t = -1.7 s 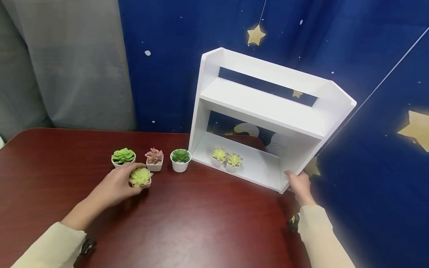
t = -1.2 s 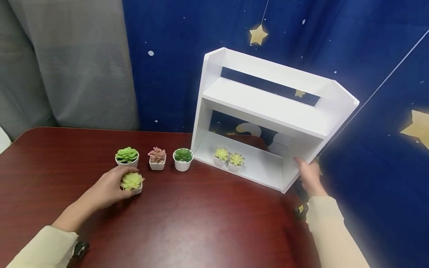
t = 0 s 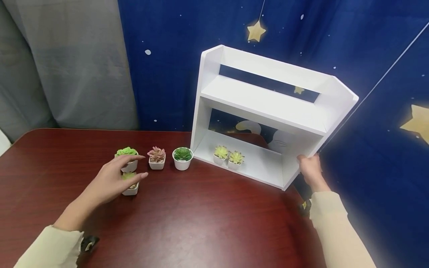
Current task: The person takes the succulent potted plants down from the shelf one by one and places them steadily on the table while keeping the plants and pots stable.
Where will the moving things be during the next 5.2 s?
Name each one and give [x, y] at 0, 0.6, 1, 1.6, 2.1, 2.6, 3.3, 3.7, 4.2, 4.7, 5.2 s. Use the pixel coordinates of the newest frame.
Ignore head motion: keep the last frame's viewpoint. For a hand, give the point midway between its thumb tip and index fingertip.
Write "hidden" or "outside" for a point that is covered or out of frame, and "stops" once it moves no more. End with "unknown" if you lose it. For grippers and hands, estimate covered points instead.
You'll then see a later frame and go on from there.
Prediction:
pale green succulent in white square pot: [221, 154] [221, 154] [221, 154] [221, 154] [221, 154] [217, 156] [208, 156] [197, 163] [181, 170] [175, 178] [169, 182]
left hand: [141, 167] [189, 161] [210, 156] [214, 154] [215, 154] [211, 157] [204, 156] [191, 163] [176, 172] [170, 181] [164, 184]

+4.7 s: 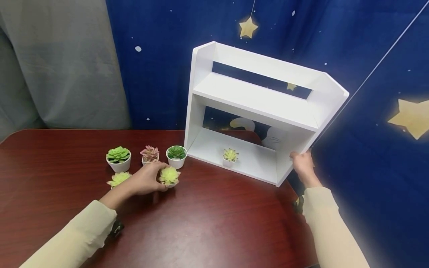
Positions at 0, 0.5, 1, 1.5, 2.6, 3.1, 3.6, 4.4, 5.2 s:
pale green succulent in white square pot: [169, 177] [163, 181] [156, 181] stops
left hand: [164, 180] [157, 183] [150, 183] [154, 182] [205, 162] [214, 157] [221, 157] stops

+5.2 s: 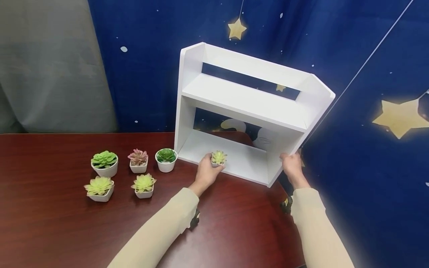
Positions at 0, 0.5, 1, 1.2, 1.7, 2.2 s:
small spiky yellow-green succulent in white pot: [218, 159] [207, 159] [196, 167] [191, 170] [184, 178] [183, 178]
left hand: [214, 160] [203, 161] [193, 167] [187, 170] [179, 180] [177, 179]

